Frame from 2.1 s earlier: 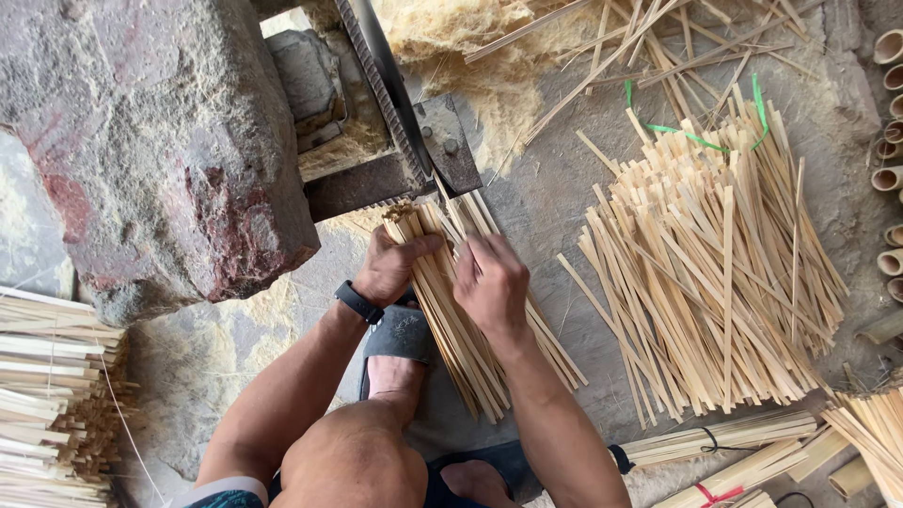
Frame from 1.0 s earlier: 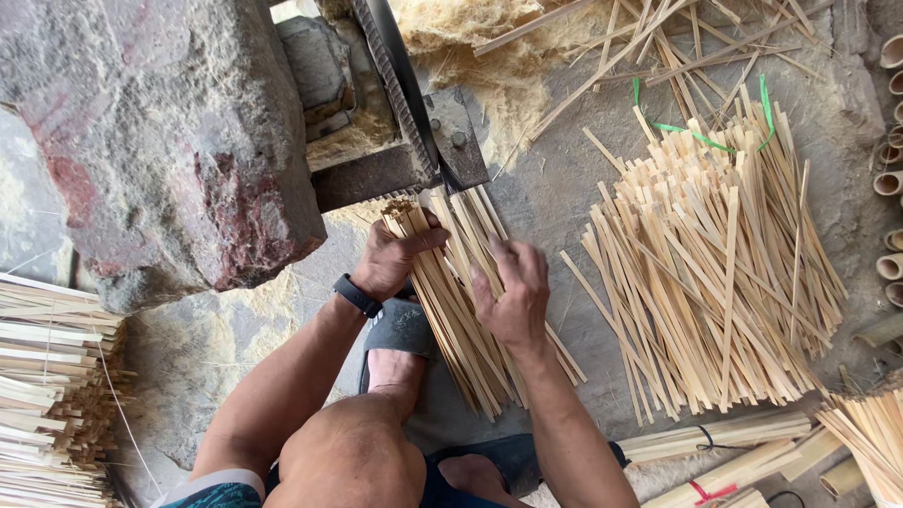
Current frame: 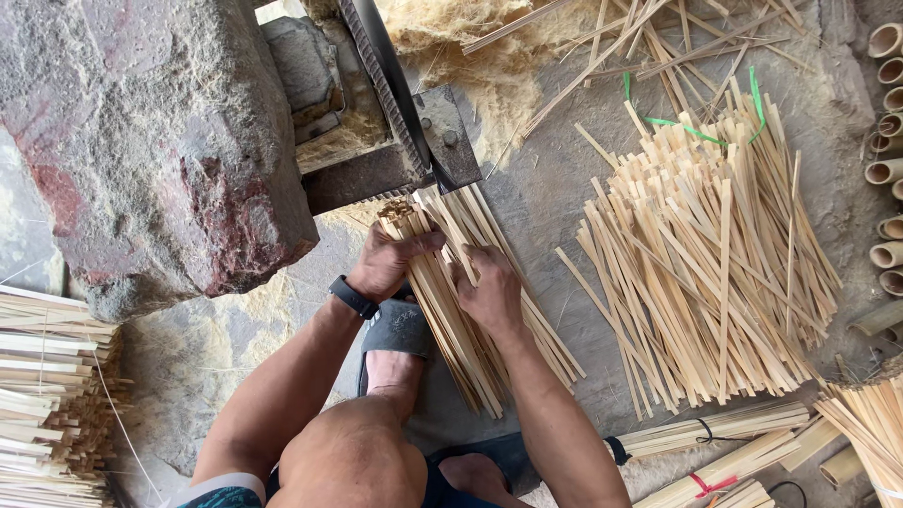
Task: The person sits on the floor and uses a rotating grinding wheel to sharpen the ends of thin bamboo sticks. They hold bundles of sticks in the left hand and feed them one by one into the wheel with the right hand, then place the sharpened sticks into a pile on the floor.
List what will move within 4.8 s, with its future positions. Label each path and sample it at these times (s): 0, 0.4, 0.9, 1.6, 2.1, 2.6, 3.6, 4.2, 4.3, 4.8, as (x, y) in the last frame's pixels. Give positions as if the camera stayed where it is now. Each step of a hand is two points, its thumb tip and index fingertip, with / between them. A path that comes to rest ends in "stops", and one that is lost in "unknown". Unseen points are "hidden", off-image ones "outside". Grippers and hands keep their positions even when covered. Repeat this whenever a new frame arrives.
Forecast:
bundle of bamboo sticks: (437, 301) (418, 310) (439, 306) (441, 296) (442, 299) (442, 301) (439, 298) (442, 297) stops
thin bamboo stick: hidden hidden hidden hidden hidden hidden (454, 222) (546, 77) (570, 39) hidden
left hand: (440, 239)/(442, 223) (405, 255)/(404, 231) (430, 239)/(431, 215) (448, 243)/(447, 232) (445, 243)/(447, 229) (442, 241)/(447, 227) (442, 227)/(441, 215) (445, 238)/(443, 221) stops
right hand: (452, 257)/(462, 239) (445, 253)/(454, 251) (487, 267)/(489, 262) (463, 279)/(470, 270) (462, 220)/(463, 215) (468, 277)/(476, 265) (464, 232)/(468, 231) (562, 176)/(560, 155) (601, 124)/(632, 88) (479, 238)/(475, 232)

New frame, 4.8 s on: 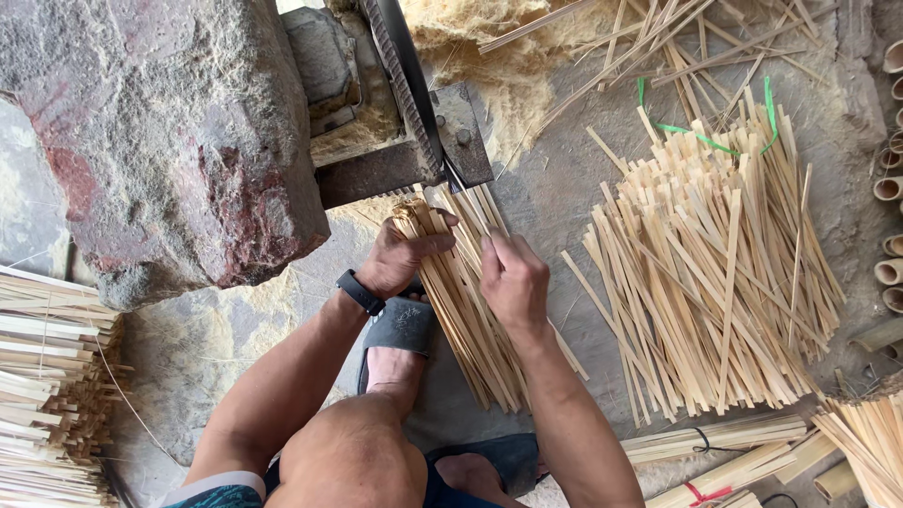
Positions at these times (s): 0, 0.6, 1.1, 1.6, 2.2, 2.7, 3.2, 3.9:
right hand: (485, 238)/(482, 232) (484, 272)/(487, 261) (478, 235)/(479, 221) (469, 217)/(468, 205) (488, 259)/(486, 247) (489, 260)/(492, 247) (469, 216)/(465, 220) (469, 219)/(469, 207)

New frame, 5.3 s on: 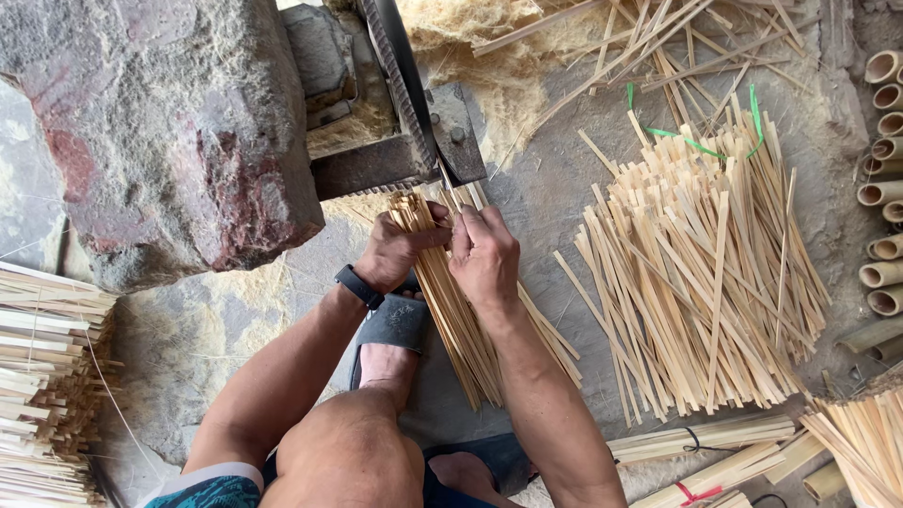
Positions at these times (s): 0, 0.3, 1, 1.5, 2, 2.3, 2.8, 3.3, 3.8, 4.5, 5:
thin bamboo stick: hidden hidden hidden (477, 259) (474, 270) (512, 252) hidden hidden hidden hidden hidden
left hand: (447, 232)/(445, 210) (444, 222)/(443, 206) (435, 237)/(441, 222) (432, 237)/(437, 224) (438, 226)/(444, 222) (433, 231)/(438, 222) (443, 241)/(446, 235) (436, 226)/(440, 217) (442, 225)/(443, 217) (445, 237)/(445, 225) (447, 234)/(447, 230)
right hand: (461, 219)/(461, 210) (471, 276)/(474, 268) (463, 231)/(466, 235) (496, 277)/(491, 288) (490, 289)/(487, 294) (552, 258)/(545, 258) (458, 268)/(464, 261) (480, 250)/(479, 234) (473, 240)/(475, 230) (480, 242)/(478, 231) (478, 256)/(482, 248)

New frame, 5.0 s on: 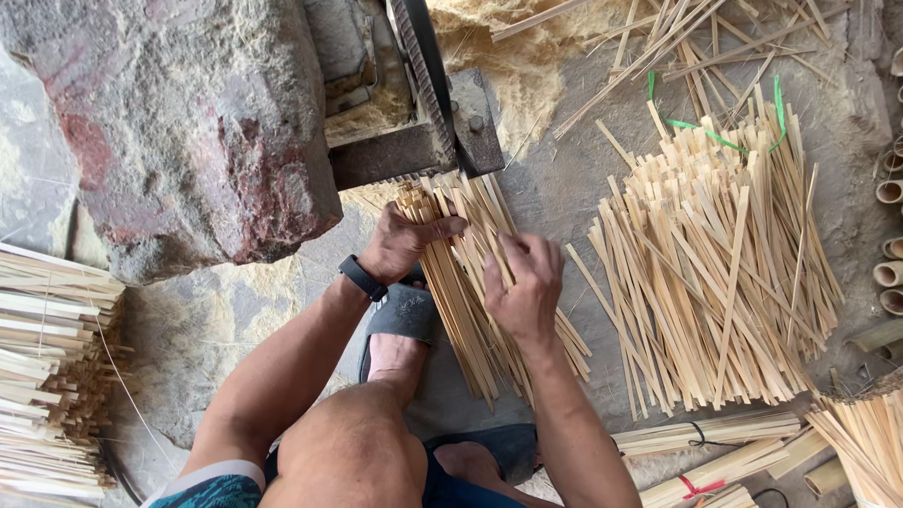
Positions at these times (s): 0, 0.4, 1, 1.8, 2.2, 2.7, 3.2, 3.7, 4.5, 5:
bundle of bamboo sticks: (447, 286) (448, 287) (449, 286) (457, 294) (435, 297) (428, 292) (443, 296) (443, 291) stops
thin bamboo stick: hidden hidden (499, 249) (532, 221) (574, 230) (539, 294) hidden hidden hidden hidden
left hand: (459, 224)/(458, 220) (454, 213)/(455, 201) (461, 223)/(456, 220) (480, 244)/(480, 240) (444, 236)/(439, 239) (439, 220)/(437, 219) (446, 245)/(452, 219) (455, 229)/(451, 223) (460, 229)/(460, 217) (465, 222)/(462, 213)
right hand: (490, 247)/(494, 239) (475, 203)/(474, 197) (504, 272)/(495, 268) (533, 257)/(520, 254) (582, 259)/(586, 247) (601, 303)/(588, 298) (466, 267)/(469, 255) (484, 223)/(485, 209) (480, 211)/(477, 200) (484, 255)/(482, 250)

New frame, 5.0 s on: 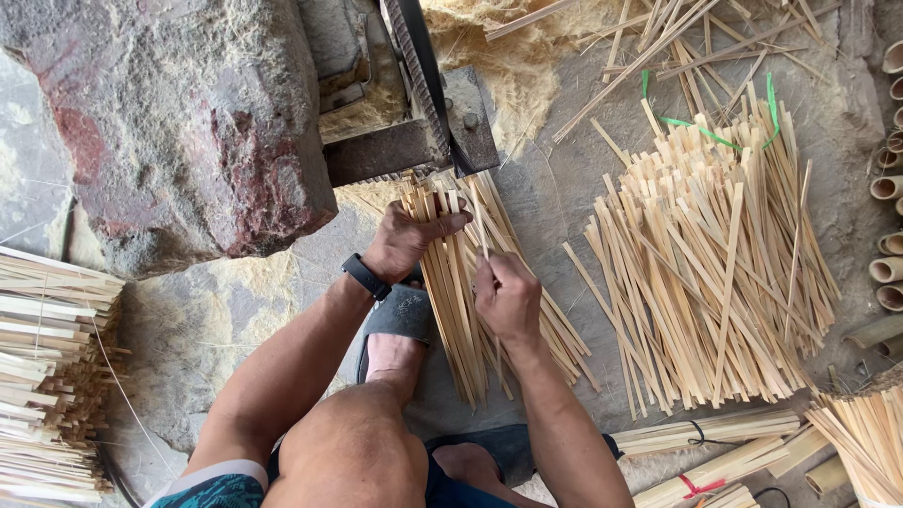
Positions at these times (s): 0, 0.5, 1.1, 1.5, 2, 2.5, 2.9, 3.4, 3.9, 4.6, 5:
right hand: (481, 254)/(479, 249) (482, 231)/(485, 224) (471, 201)/(470, 195) (480, 228)/(477, 218) (481, 260)/(484, 245) (476, 212)/(478, 199) (477, 253)/(475, 246) (476, 219)/(480, 206) (481, 250)/(482, 240) (489, 240)/(488, 233) (468, 198)/(466, 196)

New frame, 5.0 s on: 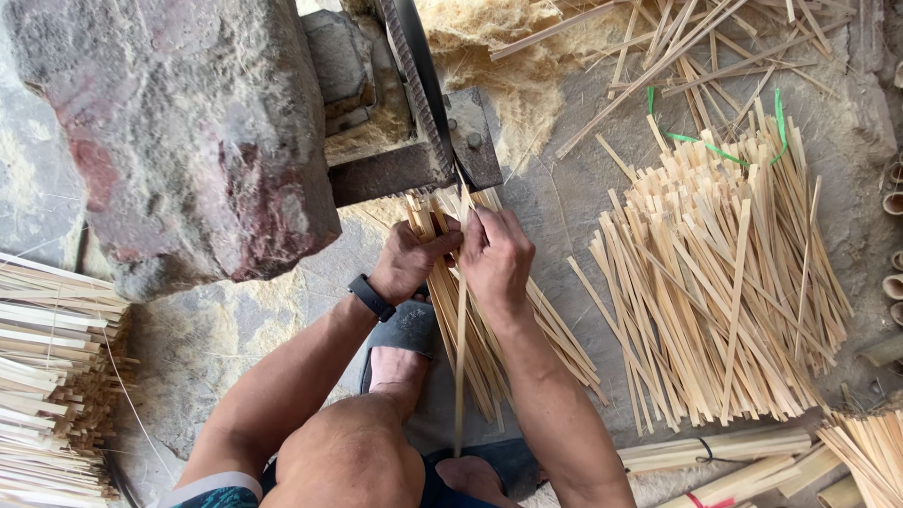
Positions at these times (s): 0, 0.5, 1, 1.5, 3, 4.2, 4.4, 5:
right hand: (472, 213)/(470, 210) (486, 268)/(488, 261) (469, 206)/(470, 208) (495, 254)/(493, 245) (489, 269)/(491, 255) (483, 220)/(481, 221) (491, 272)/(498, 256) (488, 250)/(493, 237)

